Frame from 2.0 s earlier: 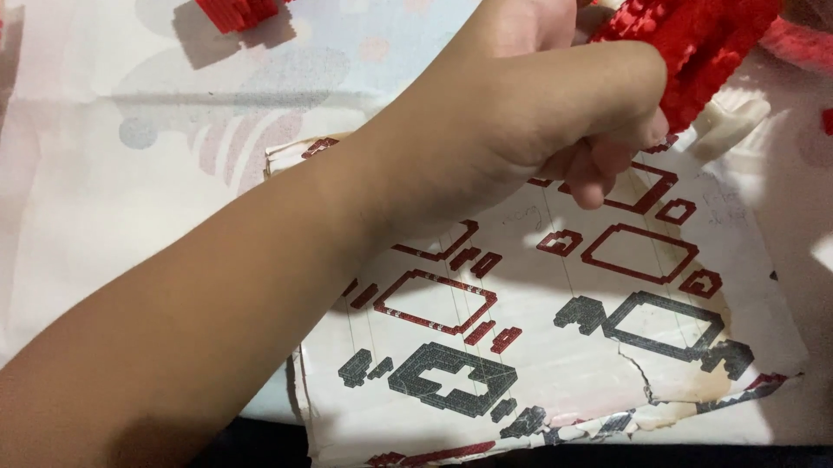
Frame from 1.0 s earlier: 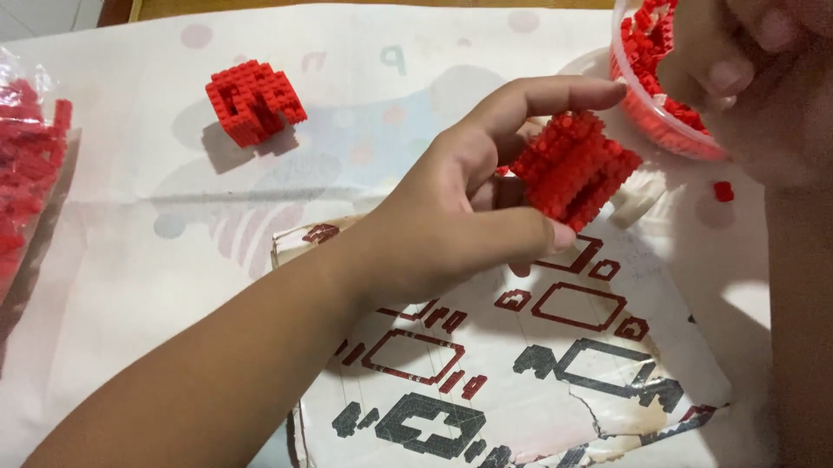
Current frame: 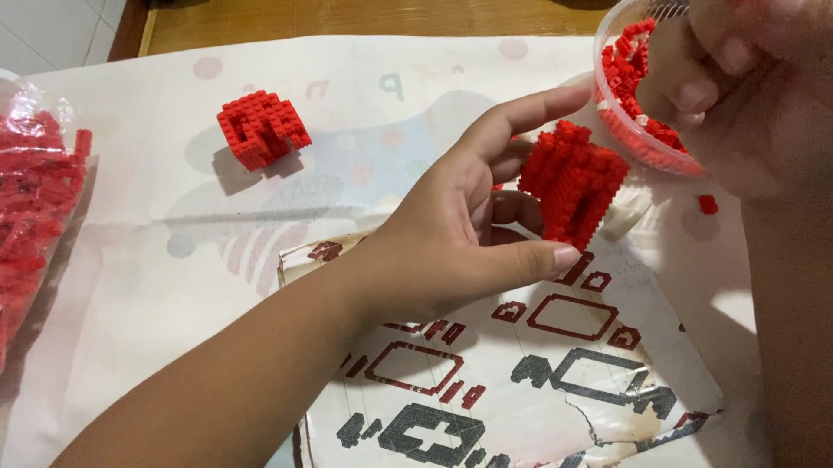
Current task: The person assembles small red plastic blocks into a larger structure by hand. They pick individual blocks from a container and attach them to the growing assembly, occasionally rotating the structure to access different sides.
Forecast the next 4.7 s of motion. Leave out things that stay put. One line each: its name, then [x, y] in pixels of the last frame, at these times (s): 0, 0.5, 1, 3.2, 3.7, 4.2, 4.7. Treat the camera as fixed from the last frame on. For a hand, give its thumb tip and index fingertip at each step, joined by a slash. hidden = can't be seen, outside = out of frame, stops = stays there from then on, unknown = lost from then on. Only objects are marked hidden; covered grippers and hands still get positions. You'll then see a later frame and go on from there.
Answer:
red block assembly with a long slot: [573, 182] [571, 191] [528, 147] [501, 181] [520, 182] [502, 172] [481, 168]
small narrow red block: hidden hidden [598, 105] [608, 136] [667, 53] [686, 24] [692, 17]
left hand: [576, 257]/[583, 93] [562, 261]/[569, 118] [496, 145]/[511, 107] [479, 141]/[519, 174] [486, 120]/[562, 149] [406, 83]/[552, 137] [391, 75]/[544, 139]
right hand: [742, 14]/[748, 65] [644, 98]/[604, 90] [620, 111]/[593, 100] [629, 137]/[599, 120] [693, 71]/[657, 61] [710, 35]/[651, 48] [709, 28]/[658, 43]

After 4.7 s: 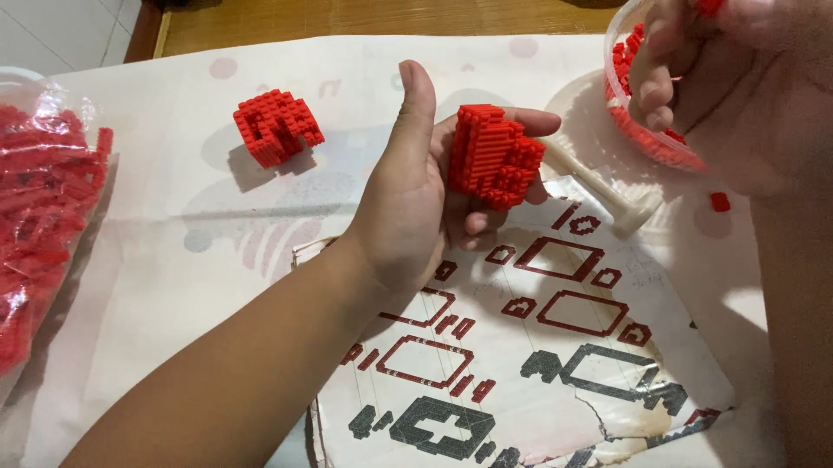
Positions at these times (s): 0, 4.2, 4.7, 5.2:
red block assembly with a long slot: [496, 157] [417, 109] [471, 141] [389, 65]
small narrow red block: [709, 5] hidden [633, 37] [538, 167]
left hand: [408, 65]/[558, 129] [386, 63]/[457, 86] [433, 85]/[510, 127] [325, 3]/[433, 37]

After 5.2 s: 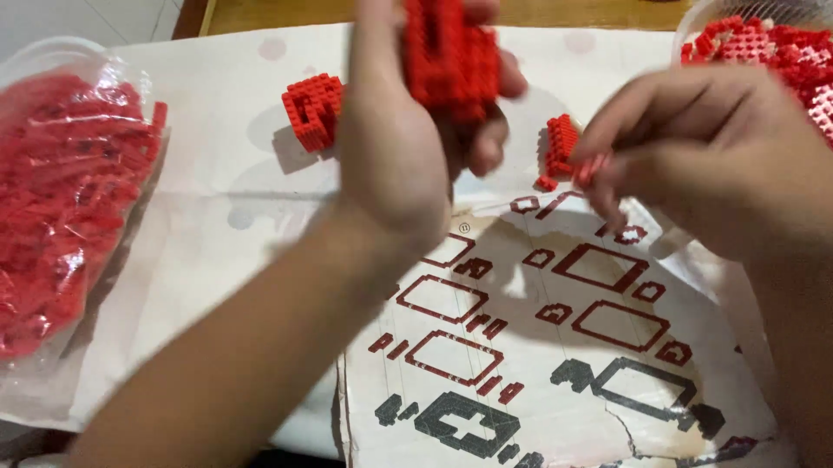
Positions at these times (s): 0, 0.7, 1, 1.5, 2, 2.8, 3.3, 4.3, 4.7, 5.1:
red block assembly with a long slot: [450, 57] [462, 114] [434, 90] [444, 110] [461, 120] [473, 127] [474, 132] [504, 150] [508, 158] [513, 162]
small narrow red block: [590, 170] [536, 267] [577, 132] [609, 87] [619, 93] hidden hidden [635, 82] [631, 81] [629, 86]
left hand: outside/[496, 30] [389, 27]/[506, 123] [376, 20]/[478, 75] [414, 57]/[477, 93] [425, 62]/[498, 93] [437, 62]/[518, 93] [447, 67]/[527, 97] [469, 105]/[542, 127] [472, 112]/[540, 134] [487, 137]/[539, 152]
right hand: [595, 181]/[578, 165] [542, 272]/[521, 275] [591, 147]/[567, 128] [634, 98]/[600, 71] [643, 106]/[619, 94] [658, 116]/[600, 103] [647, 117]/[624, 109] [634, 125]/[644, 55] [636, 118]/[645, 52] [628, 115]/[642, 52]

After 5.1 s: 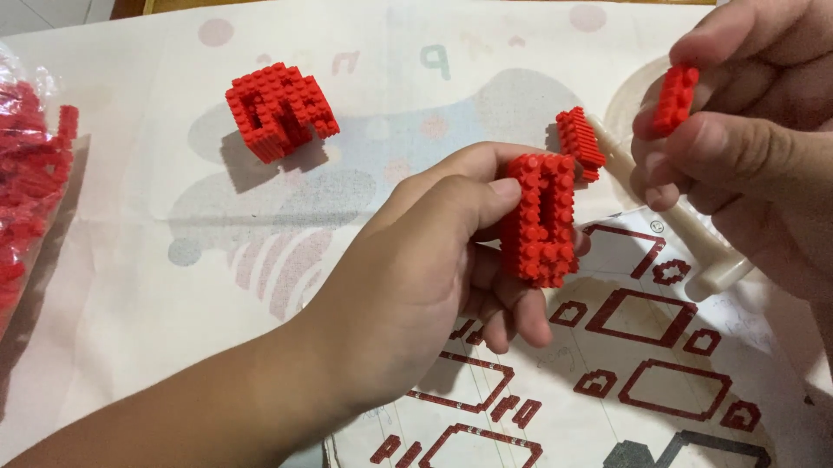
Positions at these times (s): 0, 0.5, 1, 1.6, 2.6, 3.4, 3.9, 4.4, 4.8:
red block assembly with a long slot: [540, 218] [559, 210] [561, 201] [535, 170] [536, 188] [538, 208] [539, 220] stops
small narrow red block: [674, 100] [683, 71] [696, 60] [702, 65] [699, 71] [688, 76] [676, 78] [663, 80] [652, 82]
left hand: [505, 191]/[570, 198] [579, 240]/[597, 187] [588, 256]/[598, 176] [560, 206]/[580, 144] [561, 196]/[594, 171] [525, 162]/[588, 170] [510, 179]/[585, 203] [494, 171]/[586, 183] [479, 117]/[580, 158]
right hand: [676, 139]/[688, 54] [702, 102]/[685, 38] [710, 83]/[673, 95] [718, 75]/[674, 98] [716, 83]/[676, 96] [705, 84]/[663, 93] unknown

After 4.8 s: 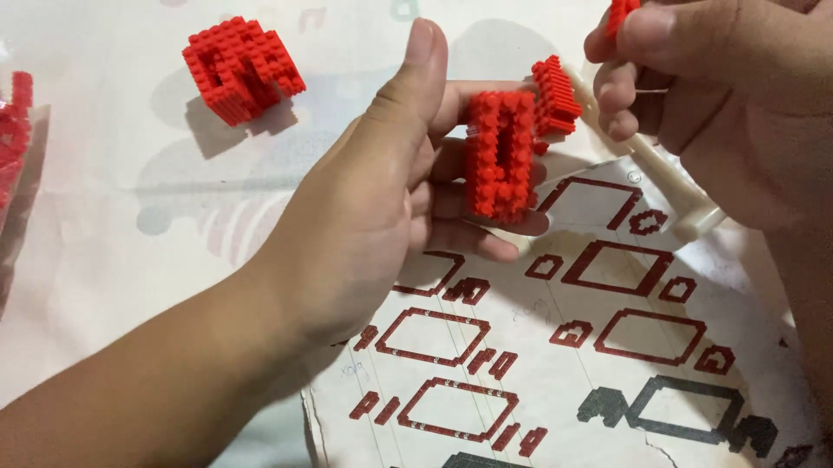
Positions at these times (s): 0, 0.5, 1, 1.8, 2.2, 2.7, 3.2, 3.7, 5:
red block assembly with a long slot: [501, 155] [524, 176] [488, 123] [512, 142] [507, 147] [508, 149] [503, 148] [494, 124] [472, 104]
small narrow red block: [621, 17] [589, 70] [589, 67] [610, 16] [598, 35] [610, 39] [609, 56] [572, 96] hidden
left hand: [417, 31]/[546, 98] [536, 200]/[532, 113] [479, 49]/[456, 57] [380, 7]/[515, 71] [479, 104]/[515, 83] [474, 114]/[522, 81] [474, 85]/[521, 85] [526, 149]/[510, 61] [494, 119]/[506, 69]
right hand: [634, 25]/[607, 45] [606, 64]/[568, 28] [603, 54]/[587, 74] [635, 0]/[604, 21] [614, 30]/[599, 44] [607, 42]/[599, 34] [625, 58]/[587, 22] [577, 103]/[561, 58] unknown

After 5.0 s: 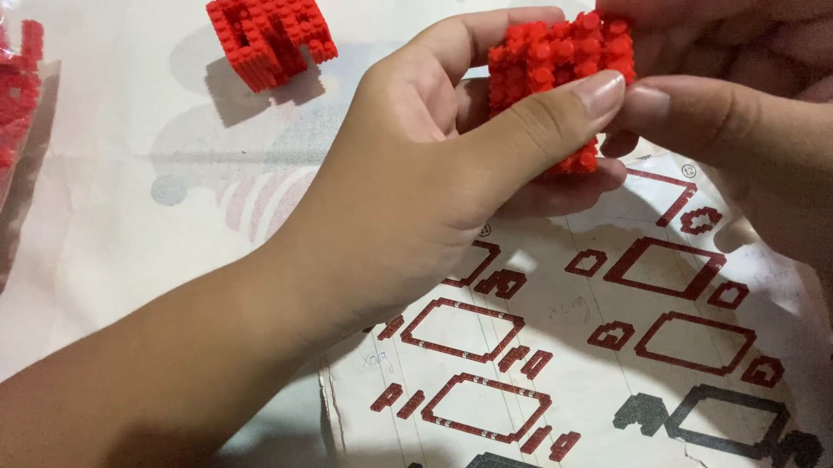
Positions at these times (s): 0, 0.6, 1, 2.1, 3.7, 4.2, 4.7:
red block assembly with a long slot: [557, 75] [556, 78] [555, 83] [547, 89] [576, 89] [601, 99] [600, 108]
small narrow red block: hidden hidden [651, 57] [700, 35] hidden hidden hidden
left hand: [606, 89]/[589, 40] [607, 92]/[587, 44] [607, 92]/[590, 53] [531, 37]/[569, 54] [559, 73]/[583, 31] [593, 82]/[592, 42] [593, 86]/[596, 54]

